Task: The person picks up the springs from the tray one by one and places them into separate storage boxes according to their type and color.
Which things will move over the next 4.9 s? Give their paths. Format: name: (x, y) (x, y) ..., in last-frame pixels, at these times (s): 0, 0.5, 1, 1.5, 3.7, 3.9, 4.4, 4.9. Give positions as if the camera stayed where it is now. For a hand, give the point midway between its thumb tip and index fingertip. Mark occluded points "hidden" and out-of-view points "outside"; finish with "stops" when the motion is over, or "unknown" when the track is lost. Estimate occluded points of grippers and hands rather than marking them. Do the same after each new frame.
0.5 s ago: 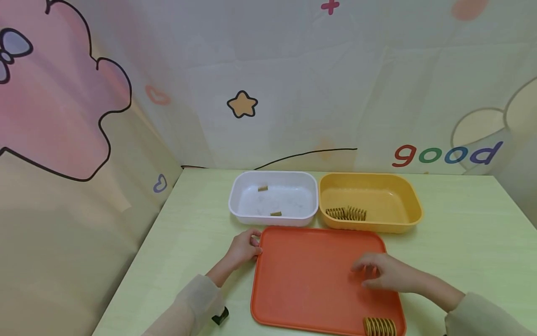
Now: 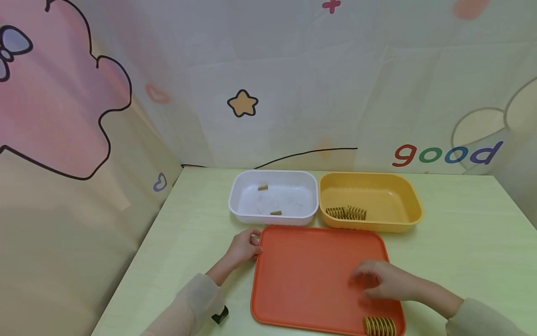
large yellow coil spring: (380, 327) (380, 327) (380, 327) (380, 327) (378, 324) (376, 322) (374, 312) (371, 301)
right hand: (352, 279) (353, 285) (356, 291) (358, 295) (373, 317) (373, 314) (367, 305) (366, 294)

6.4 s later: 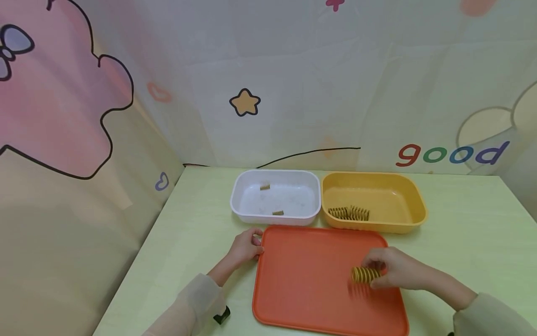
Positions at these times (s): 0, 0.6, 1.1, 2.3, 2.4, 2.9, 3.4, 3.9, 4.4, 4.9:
large yellow coil spring: (367, 274) (367, 263) (367, 255) (366, 233) (365, 232) (366, 226) (367, 221) (365, 217) (364, 212) (364, 210)
right hand: (362, 270) (361, 258) (361, 251) (361, 231) (360, 230) (361, 225) (362, 221) (362, 217) (360, 211) (360, 209)

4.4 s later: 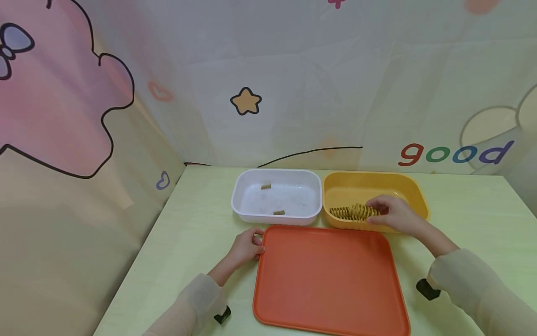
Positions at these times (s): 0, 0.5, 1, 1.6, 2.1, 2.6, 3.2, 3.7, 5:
large yellow coil spring: (366, 212) (366, 210) (367, 209) (368, 205) (368, 204) (369, 201) (370, 199) (369, 198) hidden
right hand: (362, 211) (362, 209) (362, 207) (363, 204) (364, 203) (364, 199) stops

